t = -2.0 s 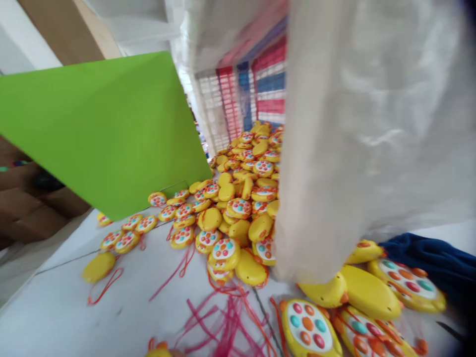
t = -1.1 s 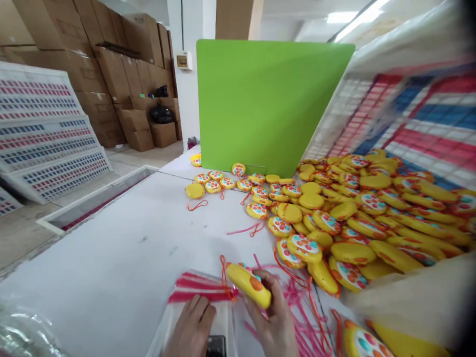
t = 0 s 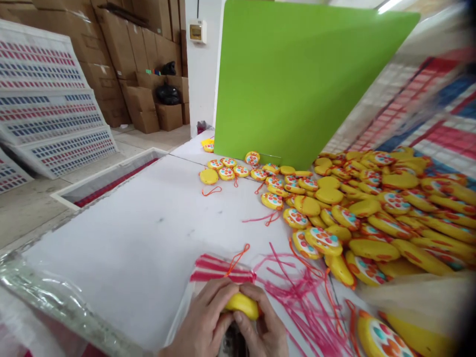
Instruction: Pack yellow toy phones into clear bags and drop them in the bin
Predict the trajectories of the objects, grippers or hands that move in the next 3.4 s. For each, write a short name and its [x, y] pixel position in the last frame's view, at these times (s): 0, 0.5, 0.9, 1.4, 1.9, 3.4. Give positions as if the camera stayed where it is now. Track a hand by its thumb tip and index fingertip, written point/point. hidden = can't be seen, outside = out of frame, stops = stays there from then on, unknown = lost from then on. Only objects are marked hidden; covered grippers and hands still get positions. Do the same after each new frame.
yellow toy phone with orange cord: [242, 304] [240, 293] [250, 292] [249, 290] [249, 287] outside
clear plastic bag: [223, 322] [223, 322] [223, 322] [222, 315] [232, 326] outside
left hand: [224, 310]/[240, 289] [219, 303]/[223, 279] [219, 315]/[225, 308] [217, 312]/[227, 300] [228, 315]/[232, 315] [209, 296]/[211, 312]
right hand: [239, 311]/[240, 290] [248, 296]/[249, 279] [261, 293]/[263, 283] unknown

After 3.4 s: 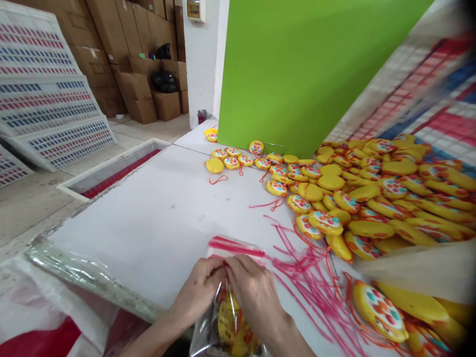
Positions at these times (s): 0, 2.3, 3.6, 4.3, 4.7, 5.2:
yellow toy phone with orange cord: [237, 325] [103, 126] hidden hidden hidden hidden
clear plastic bag: [227, 317] [105, 122] hidden hidden hidden hidden
yellow toy phone with orange cord: [256, 148] [256, 148] [250, 140] [238, 147] [219, 153] [210, 198]
left hand: [228, 268]/[231, 281] [152, 187]/[152, 180] [202, 158]/[199, 158] [200, 160]/[199, 159] [195, 156]/[201, 159] [208, 206]/[213, 193]

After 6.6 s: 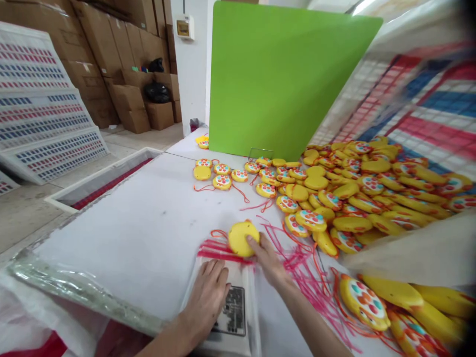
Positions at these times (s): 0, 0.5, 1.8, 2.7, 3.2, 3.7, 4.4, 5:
yellow toy phone with orange cord: [243, 239] [249, 259] [228, 294] [229, 308] hidden hidden [230, 303] [229, 302]
left hand: [225, 280]/[230, 274] [224, 277]/[228, 274] [217, 251]/[218, 261] [219, 263]/[224, 272] unknown
right hand: [249, 234]/[250, 236] [257, 253]/[253, 249] [240, 265]/[240, 278] [246, 256]/[242, 258] [337, 279]/[336, 280] [291, 278]/[288, 275] [247, 268]/[246, 268] [243, 266]/[244, 268]

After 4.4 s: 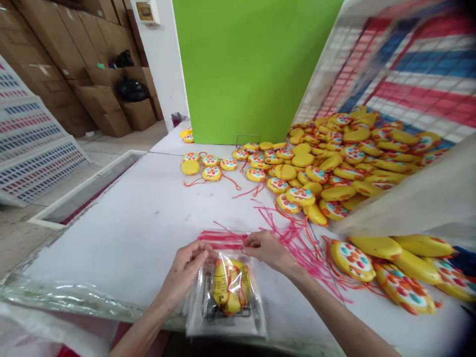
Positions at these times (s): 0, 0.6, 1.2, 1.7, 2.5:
yellow toy phone with orange cord: [231, 285] [230, 283] [233, 282] [228, 281] [117, 176]
clear plastic bag: [229, 286] [227, 285] [229, 283] [227, 283] [110, 175]
pink peel-off strip: [227, 248] [227, 248] [230, 246] [271, 242] hidden
left hand: [212, 249]/[213, 252] [211, 248]/[212, 252] [209, 252]/[209, 255] [207, 253]/[198, 257] [104, 181]/[93, 174]
right hand: [244, 250]/[244, 251] [240, 249]/[241, 251] [257, 255]/[253, 257] [287, 244]/[279, 245] [285, 276]/[281, 270]

